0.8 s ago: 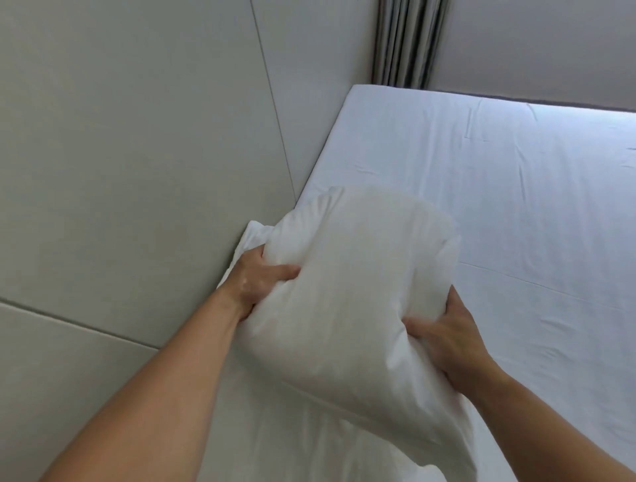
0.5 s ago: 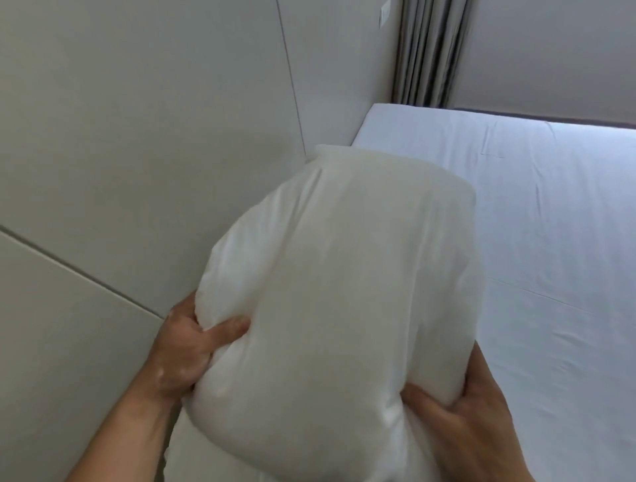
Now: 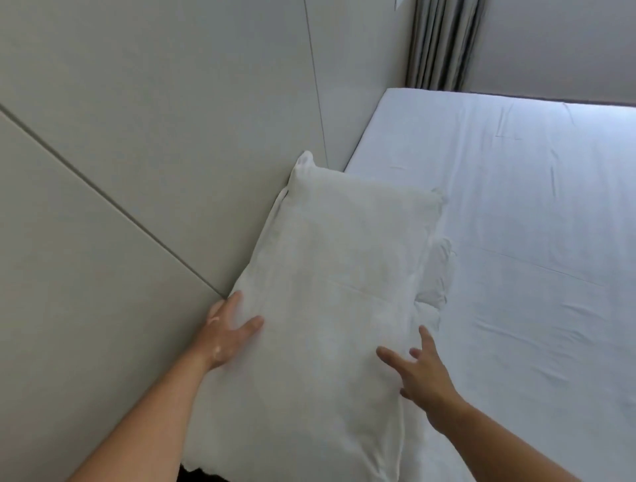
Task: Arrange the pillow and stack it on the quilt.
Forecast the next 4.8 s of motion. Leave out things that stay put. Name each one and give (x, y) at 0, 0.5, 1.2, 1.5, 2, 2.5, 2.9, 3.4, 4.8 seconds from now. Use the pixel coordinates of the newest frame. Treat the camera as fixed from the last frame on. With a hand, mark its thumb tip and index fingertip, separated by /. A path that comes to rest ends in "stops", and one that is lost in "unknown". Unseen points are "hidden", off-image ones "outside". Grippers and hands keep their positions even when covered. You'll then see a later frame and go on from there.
white pillow: (323, 323) (327, 319) (299, 314) (299, 314) (299, 314) (299, 314) (299, 314) (299, 314) hidden
white pillow: hidden hidden outside outside outside outside outside outside (294, 315)
left hand: (264, 319)/(239, 295) (291, 288)/(264, 273) (402, 431)/(376, 390) outside outside outside outside outside (304, 318)/(285, 264)
right hand: (375, 351)/(417, 322) (347, 343)/(384, 305) outside outside outside outside outside outside (301, 416)/(351, 360)

